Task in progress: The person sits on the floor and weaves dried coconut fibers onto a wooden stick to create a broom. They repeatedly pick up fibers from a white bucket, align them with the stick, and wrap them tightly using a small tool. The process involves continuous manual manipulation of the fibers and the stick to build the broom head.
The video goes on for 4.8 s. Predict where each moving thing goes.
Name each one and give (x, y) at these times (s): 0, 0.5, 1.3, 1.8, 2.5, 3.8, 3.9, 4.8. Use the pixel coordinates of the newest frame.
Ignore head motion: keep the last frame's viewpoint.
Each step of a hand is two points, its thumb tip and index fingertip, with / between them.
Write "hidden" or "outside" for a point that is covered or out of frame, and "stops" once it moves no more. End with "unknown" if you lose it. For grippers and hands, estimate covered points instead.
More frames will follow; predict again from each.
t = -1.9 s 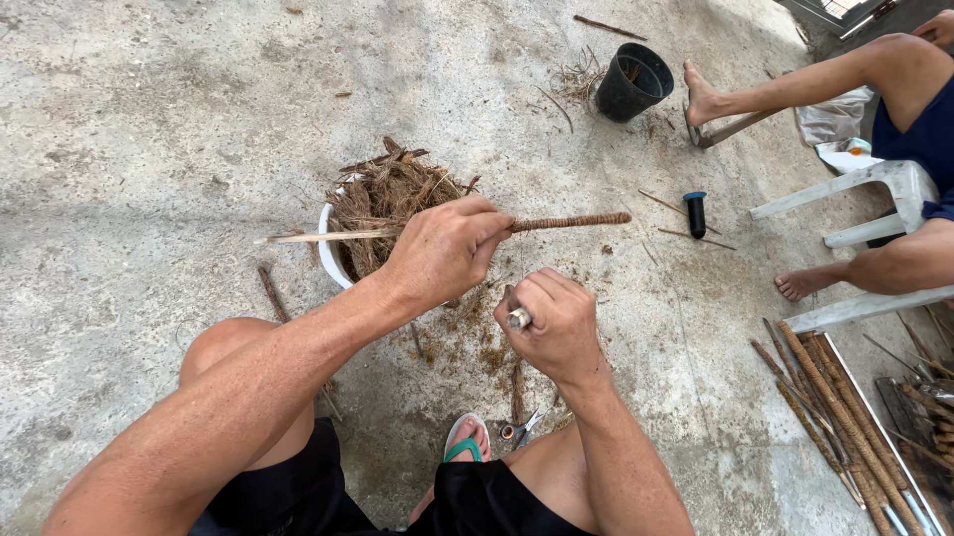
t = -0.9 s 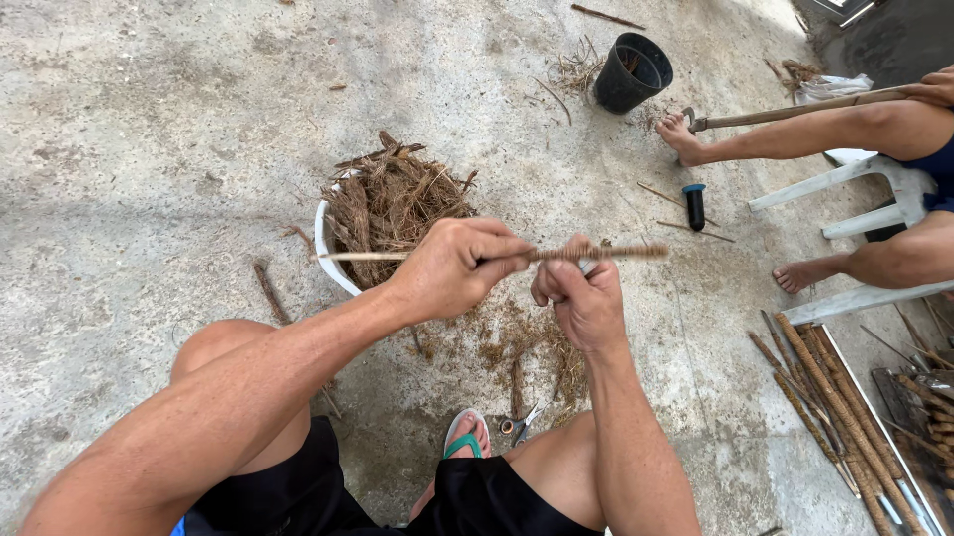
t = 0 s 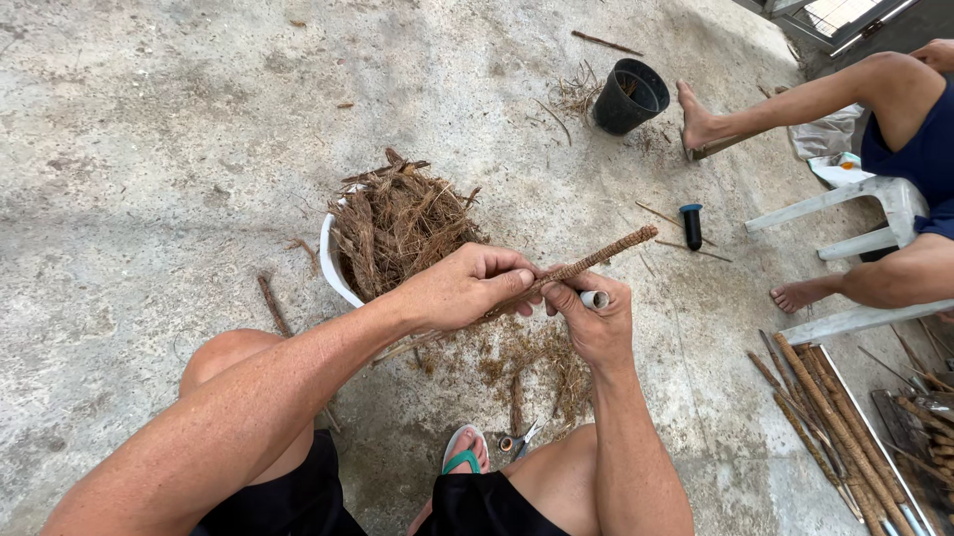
fiber-wrapped wooden stick: (519, 293) (524, 294) (530, 298) (529, 292) (553, 282) (559, 259) (557, 258) (483, 251)
small white thread spool tube: (595, 299) (598, 300) (607, 301) (607, 301) (620, 302) (602, 283) (599, 281) (541, 242)
strip of dried coconut fiber: hidden hidden hidden hidden hidden hidden (418, 211) (470, 215)
left hand: (529, 276)/(546, 281) (526, 291)/(540, 290) (520, 328)/(547, 309) (519, 322)/(535, 301) (502, 297)/(539, 282) (443, 241)/(431, 224) (442, 236)/(436, 223) (474, 219)/(474, 228)
right hand: (547, 289)/(544, 274) (551, 291)/(548, 274) (561, 291)/(554, 278) (563, 294)/(557, 276) (575, 290)/(574, 270) (561, 263)/(565, 262) (560, 262)/(564, 261) (507, 235)/(501, 246)

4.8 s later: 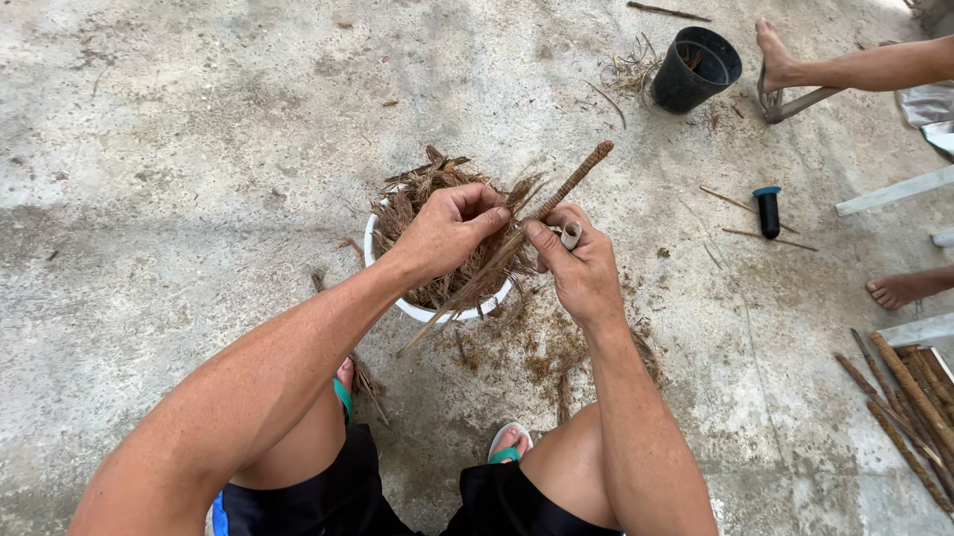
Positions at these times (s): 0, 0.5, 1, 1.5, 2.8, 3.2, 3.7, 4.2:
fiber-wrapped wooden stick: (511, 246) (492, 245) (494, 247) (493, 250) (562, 259) (536, 254) (513, 226) (529, 238)
small white thread spool tube: (569, 235) (568, 233) (558, 242) (543, 254) (626, 261) (593, 248) (569, 218) (590, 245)
strip of dried coconut fiber: (499, 211) (488, 221) (488, 225) (469, 193) (449, 207) (455, 207) (449, 192) (484, 215)
left hand: (503, 215)/(504, 223) (499, 214)/(507, 216) (503, 213)/(510, 208) (471, 175)/(475, 172) (444, 169)/(452, 169) (455, 178)/(461, 168) (458, 177)/(459, 178) (498, 214)/(490, 214)
right hand: (533, 229)/(530, 241) (530, 223)/(523, 219) (516, 232)/(512, 224) (502, 245)/(504, 233) (582, 248)/(580, 239) (551, 238)/(548, 233) (533, 209)/(533, 207) (548, 227)/(543, 221)

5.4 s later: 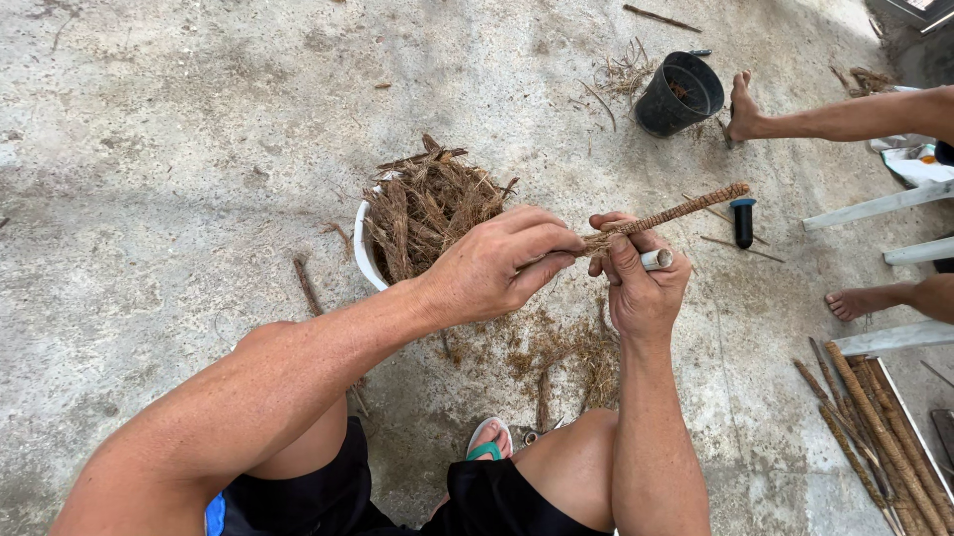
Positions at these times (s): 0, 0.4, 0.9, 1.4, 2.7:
fiber-wrapped wooden stick: (589, 244) (586, 242) (560, 250) (566, 244) (569, 246)
small white thread spool tube: (656, 259) (653, 261) (623, 267) stops
strip of dried coconut fiber: (574, 249) (567, 249) (554, 254) stops
left hand: (566, 269)/(575, 250) (544, 259)/(551, 241) (539, 272)/(539, 264) (554, 259)/(566, 246) (563, 261)/(552, 261)
right hand: (618, 238)/(607, 226) (613, 235)/(606, 221) (580, 245)/(580, 230) stops

